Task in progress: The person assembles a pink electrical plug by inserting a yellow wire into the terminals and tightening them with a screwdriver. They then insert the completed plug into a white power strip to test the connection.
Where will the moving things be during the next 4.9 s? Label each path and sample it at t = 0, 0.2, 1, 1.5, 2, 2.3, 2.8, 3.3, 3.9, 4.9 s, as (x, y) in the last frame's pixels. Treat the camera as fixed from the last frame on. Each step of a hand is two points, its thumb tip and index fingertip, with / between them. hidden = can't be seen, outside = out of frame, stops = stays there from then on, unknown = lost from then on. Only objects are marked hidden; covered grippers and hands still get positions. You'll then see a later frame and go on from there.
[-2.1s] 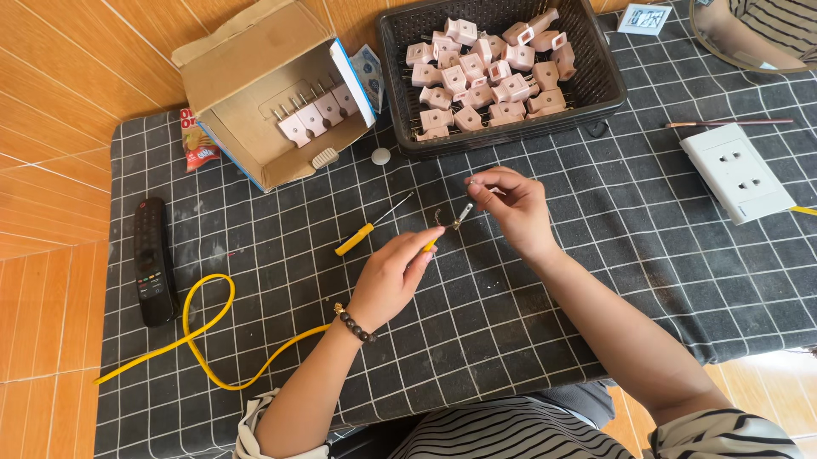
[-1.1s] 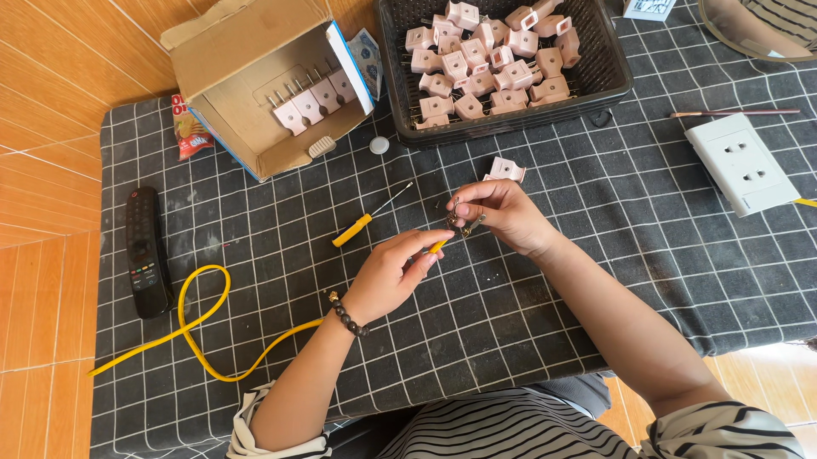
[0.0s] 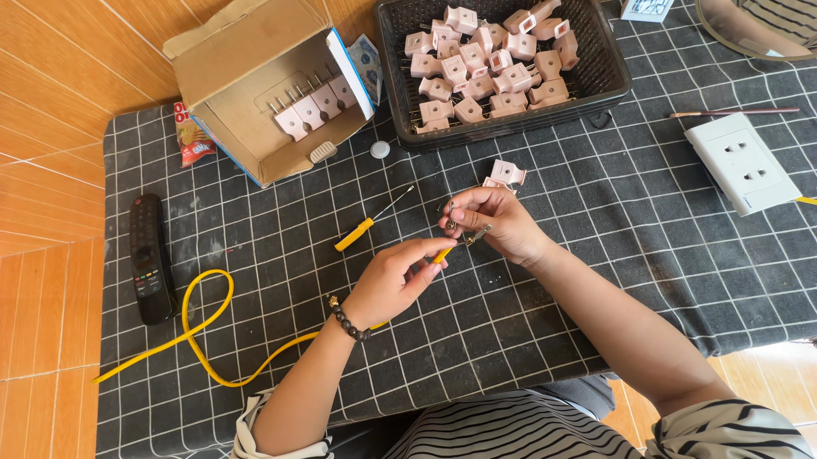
metal plug prong: (452, 222) (443, 230) (441, 231) (447, 232) (443, 232) (444, 235) (444, 241) (440, 245) (438, 248) (438, 229)
left hand: (438, 265)/(453, 244) (441, 265)/(441, 250) (442, 260)/(443, 251) (436, 259)/(440, 249) (434, 253)/(443, 251) (432, 251)/(441, 253) (431, 257)/(442, 263) (432, 260)/(444, 269) (433, 259)/(439, 273) (428, 239)/(435, 244)
right hand: (452, 212)/(445, 208) (444, 224)/(438, 218) (442, 227)/(437, 222) (448, 223)/(442, 220) (446, 229)/(442, 221) (447, 232)/(442, 225) (447, 242)/(443, 236) (443, 245)/(439, 236) (439, 248)/(437, 238) (438, 225)/(441, 219)

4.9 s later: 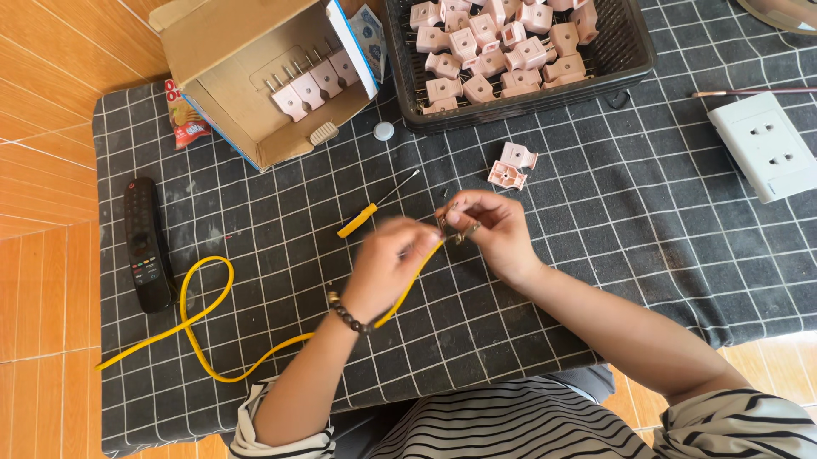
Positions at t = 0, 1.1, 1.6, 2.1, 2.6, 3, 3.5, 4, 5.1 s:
yellow-handled screwdriver: (370, 209) (369, 214) (378, 231) (384, 215) (377, 231) (377, 229) (384, 227) (375, 228) (437, 263)
metal plug prong: (444, 219) (462, 202) (462, 201) (462, 202) (459, 202) (460, 199) (462, 195) (461, 197) (452, 213)
left hand: (434, 230)/(441, 235) (369, 222)/(361, 205) (369, 226)/(376, 229) (387, 225)/(386, 200) (375, 236)/(381, 220) (374, 234)/(381, 220) (379, 225)/(386, 215) (404, 247)/(390, 234) (445, 271)/(449, 262)
right hand: (445, 215)/(447, 209) (464, 195)/(461, 191) (463, 197)/(462, 190) (462, 197)/(461, 190) (461, 195)/(460, 190) (460, 195)/(461, 189) (460, 192)/(463, 184) (461, 192)/(464, 185) (454, 209)/(453, 203)

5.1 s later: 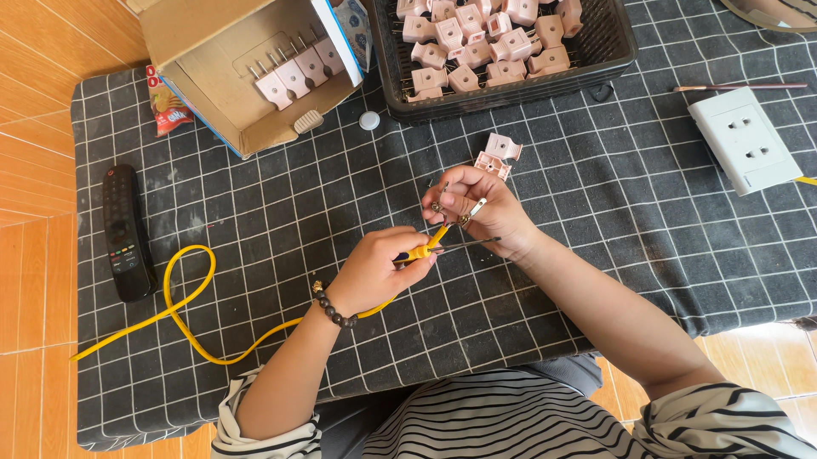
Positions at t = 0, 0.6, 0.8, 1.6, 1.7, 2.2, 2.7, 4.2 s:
yellow-handled screwdriver: (424, 251) (423, 253) (420, 252) (421, 256) (420, 253) (368, 220) (364, 219) (367, 210)
metal plug prong: (439, 200) (440, 199) (441, 198) (436, 208) (437, 204) (447, 187) stops
left hand: (432, 259)/(436, 250) (428, 259)/(431, 244) (425, 260)/(429, 243) (428, 263)/(435, 246) (428, 262)/(433, 242) (361, 230)/(366, 211) (355, 221)/(364, 217) (358, 209)/(365, 202)
right hand: (440, 197)/(440, 191) (443, 192)/(442, 189) (443, 192)/(443, 188) (437, 206)/(435, 201) (440, 199)/(438, 195) (451, 179)/(450, 175) stops

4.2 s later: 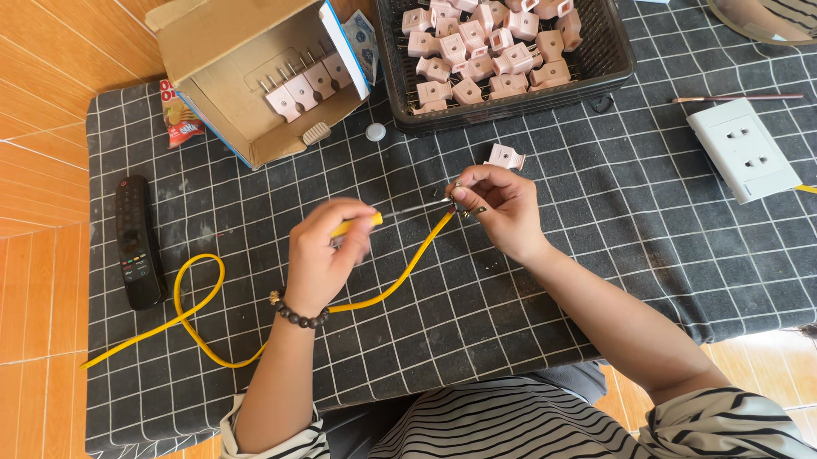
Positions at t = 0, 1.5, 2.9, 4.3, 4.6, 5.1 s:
pink plug housing half: (506, 157) (506, 157) (506, 157) (505, 157) (505, 157) (467, 163)
metal plug prong: (453, 193) (452, 192) (456, 187) (442, 154) (451, 165) (445, 161)
left hand: (364, 219)/(371, 212) (362, 217)/(369, 201) (386, 224)/(394, 206) (423, 248)/(426, 238) (427, 254)/(429, 243) (423, 255)/(424, 243)
right hand: (455, 191)/(458, 184) (451, 187)/(454, 182) (452, 181)/(456, 175) (509, 159)/(508, 144) (503, 171)/(504, 143) (481, 159)/(463, 160)

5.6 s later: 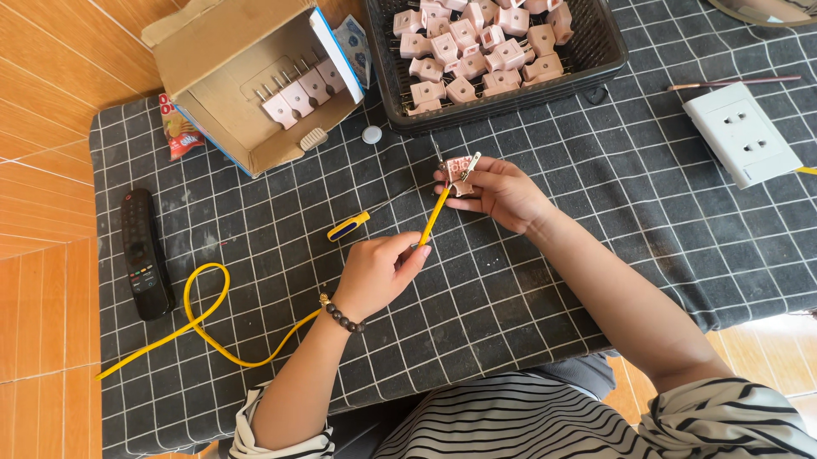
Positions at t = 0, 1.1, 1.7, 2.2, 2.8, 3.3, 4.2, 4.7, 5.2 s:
yellow electrical wire: (253, 365) (257, 362) (258, 362) (258, 362) (230, 382) stops
pink plug housing half: (460, 175) (456, 176) (457, 177) (457, 177) (426, 224) (428, 234) (436, 238) stops
left hand: (424, 250)/(425, 239) (435, 248)/(440, 214) (437, 253)/(442, 217) (437, 252)/(442, 216) (413, 230)/(414, 210) (416, 230)/(420, 218) (417, 234)/(426, 227) (418, 240)/(428, 235) (424, 246)/(432, 239)
right hand: (460, 176)/(443, 166) (455, 184)/(441, 159) (457, 171)/(441, 163) (462, 168)/(439, 166) (423, 230)/(407, 217) (423, 243)/(407, 232) (431, 257)/(411, 241) (434, 262)/(415, 237) (433, 267)/(412, 235)

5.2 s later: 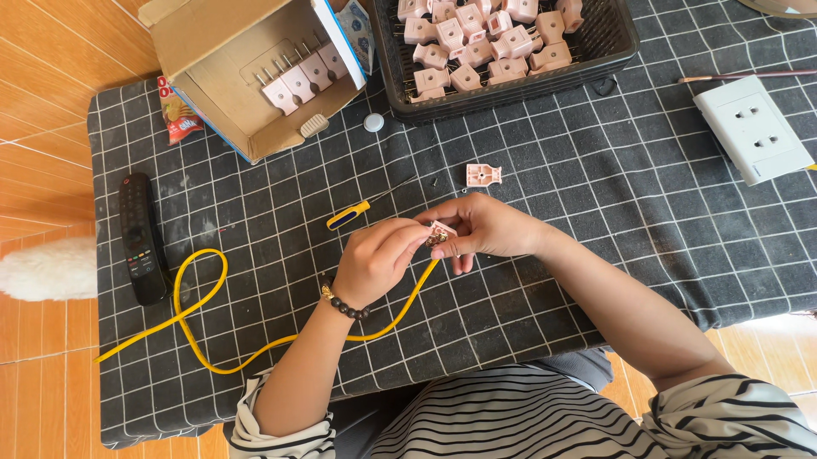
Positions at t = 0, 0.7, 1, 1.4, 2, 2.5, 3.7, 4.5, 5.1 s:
left hand: (425, 237)/(432, 231) (421, 234)/(427, 228) (416, 231)/(422, 223) (415, 230)/(420, 223) (414, 229)/(419, 220) (413, 227)/(419, 219) (416, 226)/(420, 214) (420, 230)/(423, 219) (421, 232)/(425, 223)
right hand: (433, 259)/(412, 226) (440, 239)/(411, 216) (442, 245)/(410, 217) (435, 251)/(407, 223) (426, 250)/(408, 225) (425, 238)/(413, 227) (424, 241)/(416, 227) (428, 244)/(422, 238) (427, 243)/(421, 240)

